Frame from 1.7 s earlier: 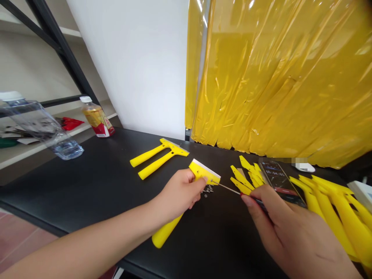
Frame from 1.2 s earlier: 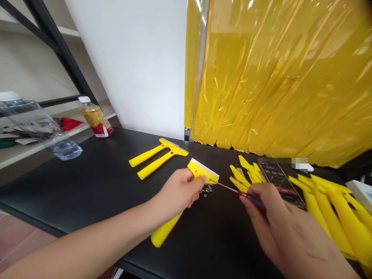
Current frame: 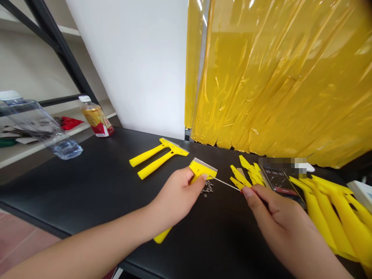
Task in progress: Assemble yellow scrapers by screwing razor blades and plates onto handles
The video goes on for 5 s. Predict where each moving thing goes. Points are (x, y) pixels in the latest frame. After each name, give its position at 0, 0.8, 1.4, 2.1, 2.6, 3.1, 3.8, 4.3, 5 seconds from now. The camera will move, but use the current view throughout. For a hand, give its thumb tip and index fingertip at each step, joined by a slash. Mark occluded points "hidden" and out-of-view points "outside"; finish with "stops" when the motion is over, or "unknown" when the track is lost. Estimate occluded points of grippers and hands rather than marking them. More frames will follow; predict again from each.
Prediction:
yellow scraper with blade fitted: (184, 197) (183, 179) (187, 184) (204, 216) (203, 213) (183, 178) (186, 181) stops
red-handled screwdriver: (245, 193) (224, 212) (229, 196) (250, 192) (249, 191) (241, 179) (233, 187) (237, 190) (239, 187)
left hand: (207, 174)/(198, 191) (198, 156)/(199, 158) (204, 162)/(208, 172) (228, 203)/(231, 216) (228, 198)/(223, 195) (194, 153)/(191, 158) (201, 160)/(196, 163) stops
right hand: (243, 195)/(252, 213) (220, 210)/(206, 200) (220, 198)/(222, 204) (237, 194)/(225, 203) (245, 193)/(231, 196) (238, 183)/(239, 178) (233, 189)/(228, 186) (238, 192)/(235, 187) (239, 188)/(237, 186)

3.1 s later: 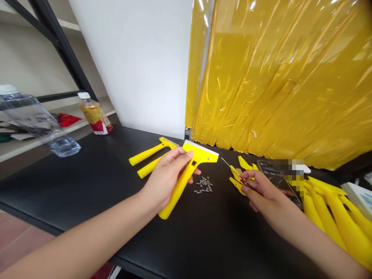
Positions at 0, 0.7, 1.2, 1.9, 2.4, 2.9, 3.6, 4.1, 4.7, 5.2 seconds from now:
yellow scraper with blade fitted: (184, 177) (187, 180) (187, 180) (187, 181) (188, 182) (188, 183) (194, 195) (196, 198) (194, 191) (191, 188)
red-handled screwdriver: (241, 179) (233, 187) (237, 190) (239, 187) (240, 186) (239, 187) (258, 189) (251, 199) (239, 196) (237, 192)
left hand: (195, 152)/(192, 158) (203, 160)/(197, 163) (203, 161)/(196, 163) (203, 162)/(197, 165) (204, 162)/(198, 167) (205, 162)/(200, 167) (215, 178)/(210, 182) (218, 181)/(211, 188) (213, 177)/(208, 181) (208, 172)/(205, 176)
right hand: (238, 183)/(238, 178) (233, 189)/(228, 186) (238, 191)/(235, 187) (240, 188)/(237, 186) (239, 189)/(236, 186) (239, 189)/(236, 187) (262, 194)/(261, 184) (254, 209)/(249, 199) (244, 208)/(246, 197) (240, 200)/(241, 194)

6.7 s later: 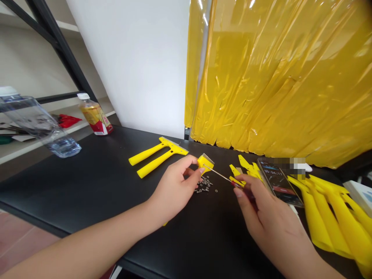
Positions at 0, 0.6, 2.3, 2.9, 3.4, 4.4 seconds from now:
yellow scraper with blade fitted: (191, 182) (192, 180) (160, 169) (163, 168) stops
red-handled screwdriver: (235, 184) (234, 191) hidden hidden (253, 198) (248, 204)
yellow scraper handle: hidden hidden (368, 213) (191, 196) (196, 196) (195, 201)
yellow plastic clamp plate: (240, 187) (240, 187) (240, 187) (240, 187) (239, 194) (242, 203)
left hand: (206, 170)/(203, 172) (205, 171)/(206, 170) (195, 160)/(196, 147) (203, 152)/(203, 169) (213, 166)/(213, 175) (218, 175)/(215, 181)
right hand: (238, 194)/(237, 185) (231, 196)/(229, 199) (342, 195)/(358, 211) (245, 176)/(235, 179) (247, 192)/(239, 187) (246, 201)/(247, 201)

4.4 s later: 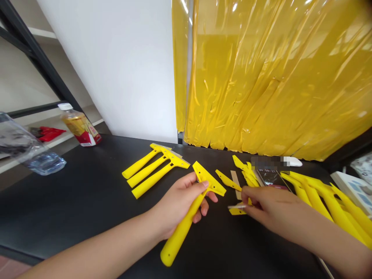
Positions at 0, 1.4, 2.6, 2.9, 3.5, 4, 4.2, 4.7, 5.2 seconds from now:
red-handled screwdriver: (245, 206) (241, 185) (245, 185) (246, 188) (247, 179) (234, 190) (234, 199) (258, 214) (252, 216)
yellow scraper handle: (191, 211) (191, 211) (193, 214) (193, 214) (195, 216) (196, 225) (193, 227) (190, 216) (189, 216)
steel razor blade: (236, 184) (231, 180) (238, 180) (237, 184) (244, 187) (231, 201) hidden (220, 194) (218, 197)
yellow plastic clamp plate: (239, 209) (245, 213) (245, 213) (245, 213) (245, 213) (245, 213) (246, 213) (247, 213) (245, 215)
left hand: (214, 182)/(211, 188) (212, 182)/(211, 188) (216, 187)/(214, 192) (217, 187)/(214, 192) (219, 191)/(219, 198) (225, 196)/(224, 208) (227, 197)/(222, 209) (215, 181)/(213, 198) (214, 180)/(212, 196)
right hand: (243, 203)/(244, 203) (242, 185)/(238, 184) (246, 183)/(245, 183) (247, 187)/(246, 190) (239, 182)/(242, 187) (225, 194)/(234, 203) (221, 200)/(232, 210) (257, 216)/(252, 206) (251, 221)/(251, 216)

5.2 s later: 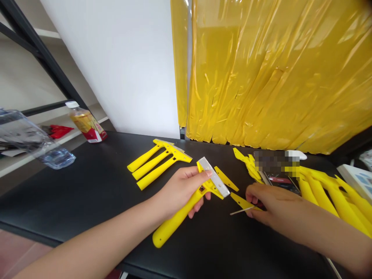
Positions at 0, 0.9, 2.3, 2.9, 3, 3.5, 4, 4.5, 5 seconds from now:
red-handled screwdriver: (253, 207) (242, 188) hidden (251, 180) (253, 179) (235, 188) (227, 203) (246, 181) (247, 184)
yellow scraper handle: (190, 204) (196, 217) (192, 214) (200, 191) (201, 190) (187, 195) (186, 195) (197, 209) (194, 206)
steel razor blade: (213, 177) (217, 181) (225, 185) (225, 170) (225, 167) (203, 158) (203, 158) (218, 171) (213, 167)
yellow plastic clamp plate: (245, 205) (227, 191) (219, 187) (223, 175) (223, 172) (203, 163) (201, 164) (216, 178) (210, 173)
left hand: (214, 171)/(213, 186) (219, 183)/(222, 200) (223, 192)/(219, 199) (215, 188)/(207, 148) (216, 180)/(192, 146) (209, 165)/(204, 183) (208, 164)/(203, 184) (220, 179)/(215, 201) (215, 176)/(210, 195)
right hand: (252, 211)/(252, 207) (224, 189)/(231, 195) (230, 180)/(234, 193) (234, 181)/(236, 191) (236, 179)/(237, 189) (228, 187)/(218, 183) (221, 197)/(218, 201) (229, 182)/(231, 188) (239, 177)/(237, 195)

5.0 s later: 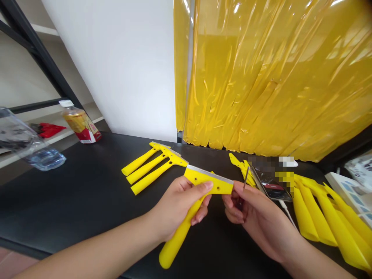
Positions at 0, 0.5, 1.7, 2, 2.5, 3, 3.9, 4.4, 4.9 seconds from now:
steel razor blade: (210, 174) (211, 174) (211, 174) (210, 174) (217, 181) (218, 181) (211, 173) stops
yellow plastic clamp plate: (209, 182) (209, 182) (209, 183) (208, 181) (215, 190) (215, 191) (210, 182) stops
left hand: (212, 183)/(207, 203) (215, 183)/(207, 202) (214, 183)/(207, 204) (212, 182)/(207, 201) (218, 190)/(212, 210) (218, 189)/(211, 211) (213, 182)/(209, 203) (210, 179)/(207, 199) (212, 181)/(210, 201)
right hand: (235, 184)/(233, 202) (237, 186)/(235, 205) (233, 187)/(230, 201) (230, 191)/(230, 201) (227, 195)/(231, 205) (230, 196)/(230, 206) (232, 195)/(235, 214) (234, 192)/(236, 204) (235, 195)/(234, 207)

